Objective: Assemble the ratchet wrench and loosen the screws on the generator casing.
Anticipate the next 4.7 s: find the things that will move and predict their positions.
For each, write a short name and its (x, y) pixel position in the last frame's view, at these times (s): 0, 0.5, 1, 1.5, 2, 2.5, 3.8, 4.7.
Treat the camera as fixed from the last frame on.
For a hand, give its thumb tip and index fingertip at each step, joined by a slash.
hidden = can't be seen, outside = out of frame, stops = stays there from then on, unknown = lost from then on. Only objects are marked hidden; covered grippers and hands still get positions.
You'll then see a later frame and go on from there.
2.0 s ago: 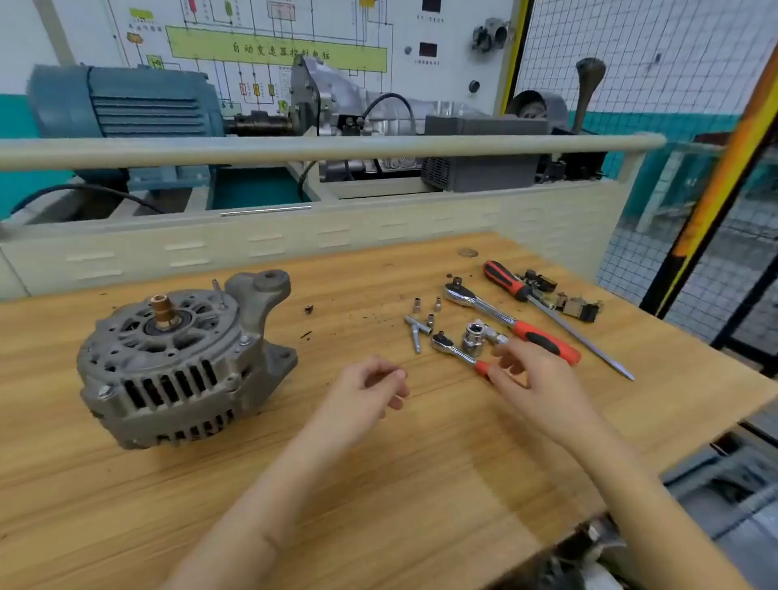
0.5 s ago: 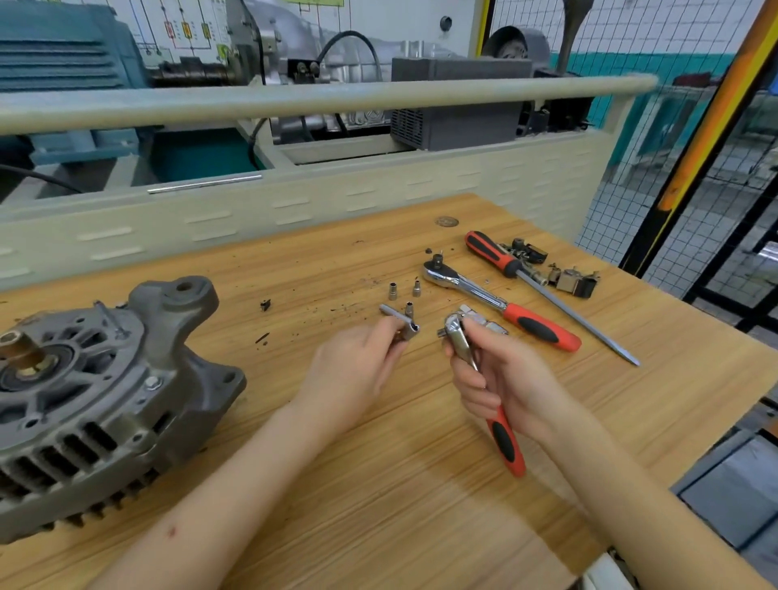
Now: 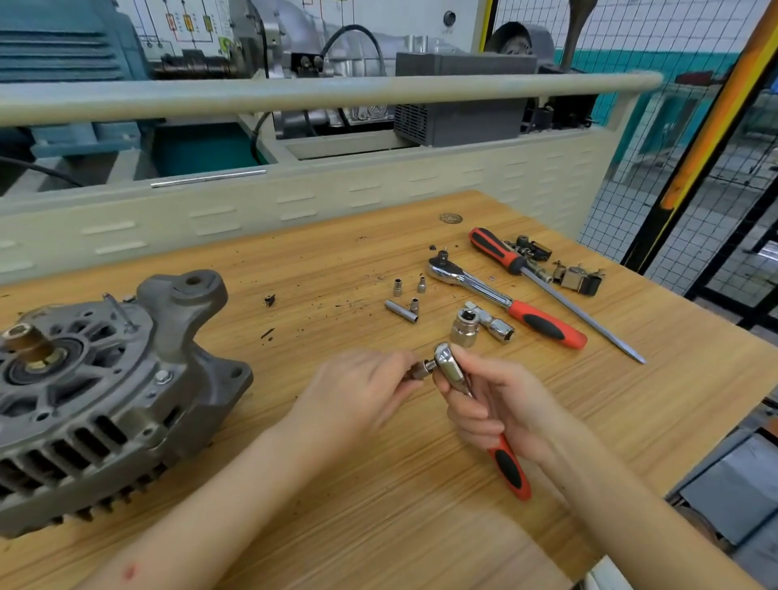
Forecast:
small red-handled ratchet wrench: (484, 420) (494, 439) (490, 448) (480, 446) (410, 402) (415, 423) (432, 413) (385, 448)
chrome extension bar: (415, 371) (417, 397) (405, 405) (403, 394) (327, 419) (333, 431) (385, 365) (386, 331)
short chrome socket: (415, 307) (415, 307) (415, 307) (415, 307) (415, 307) hidden (398, 343) (428, 301)
left hand: (431, 376)/(409, 367) (427, 406)/(418, 401) (425, 408)/(419, 405) (426, 392)/(429, 406) (349, 380)/(366, 395) (358, 399)/(345, 395) (395, 377)/(382, 393) (388, 328)/(371, 362)
right hand: (447, 348)/(438, 388) (438, 365)/(448, 410) (432, 373)/(437, 419) (417, 361)/(422, 422) (418, 287)/(402, 281) (417, 294)/(407, 296) (401, 331)/(388, 343) (419, 297)/(405, 306)

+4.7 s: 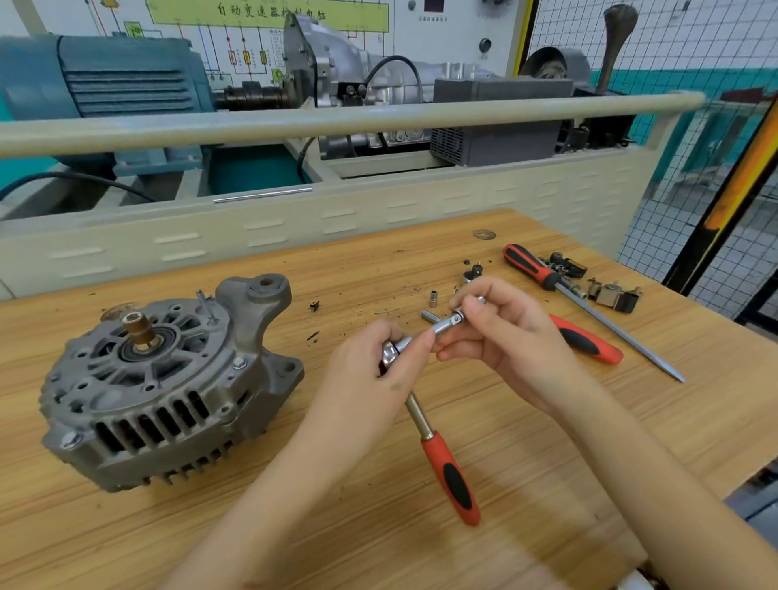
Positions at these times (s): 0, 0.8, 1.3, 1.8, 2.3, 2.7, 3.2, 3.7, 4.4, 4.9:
small red-handled ratchet wrench: (429, 437) (422, 448) (364, 355) (178, 387) (106, 358) (104, 355) (157, 314) (462, 467) (619, 401) (612, 392)
chrome extension bar: (433, 331) (410, 336) (281, 265) (35, 424) outside outside (6, 329) (391, 389) (573, 336) (558, 347)
short chrome socket: (472, 305) (444, 309) (317, 219) (94, 449) (77, 423) (83, 425) hidden hidden hidden (443, 303)
left hand: (435, 328)/(417, 360) (412, 333)/(394, 371) (256, 255)/(306, 287) outside (24, 435)/(80, 395) (27, 433)/(77, 403) (4, 375)/(63, 362) (283, 514)/(294, 512) (438, 301)/(429, 289) (447, 307)/(433, 303)
right hand: (463, 303)/(448, 311) (412, 308)/(410, 331) (341, 381)/(328, 346) (154, 369)/(181, 419) (61, 337)/(147, 395) (86, 331)/(104, 397) (113, 319)/(153, 352) (394, 373)/(456, 387) (567, 326)/(595, 344) (561, 341)/(579, 354)

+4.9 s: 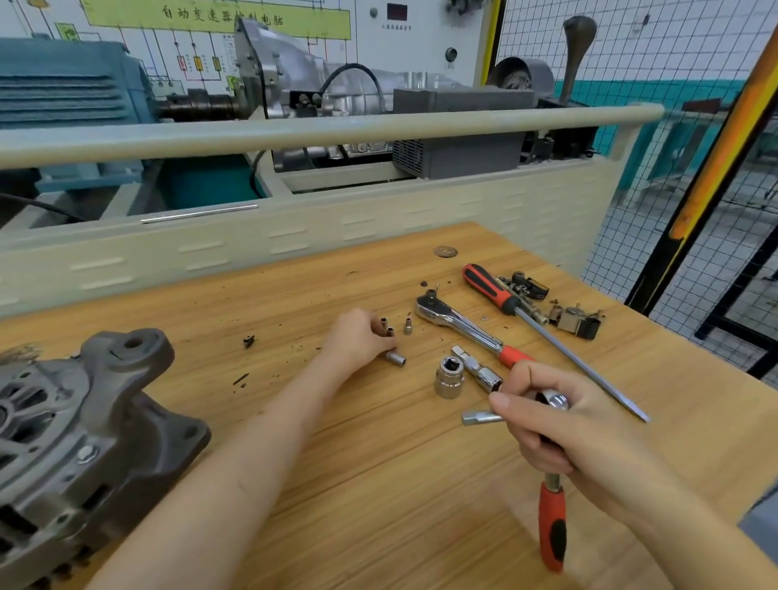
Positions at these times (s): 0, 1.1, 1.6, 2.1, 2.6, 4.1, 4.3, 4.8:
small red-handled ratchet wrench: (552, 480) (514, 489) (494, 517) (467, 505) (448, 525) outside outside outside
chrome extension bar: (491, 417) (447, 411) (422, 431) (395, 418) (357, 447) outside outside outside
long chrome deep socket: (393, 356) (384, 402) (344, 416) (318, 458) (313, 465) outside outside outside
left hand: (397, 338)/(383, 333) (398, 420)/(403, 393) (362, 422)/(371, 386) (359, 400)/(398, 446) (332, 393)/(356, 467) outside outside outside
right hand: (493, 411)/(516, 424) (453, 400)/(473, 416) (426, 420)/(450, 435) (398, 402)/(424, 422) (348, 433)/(396, 446) outside outside unknown

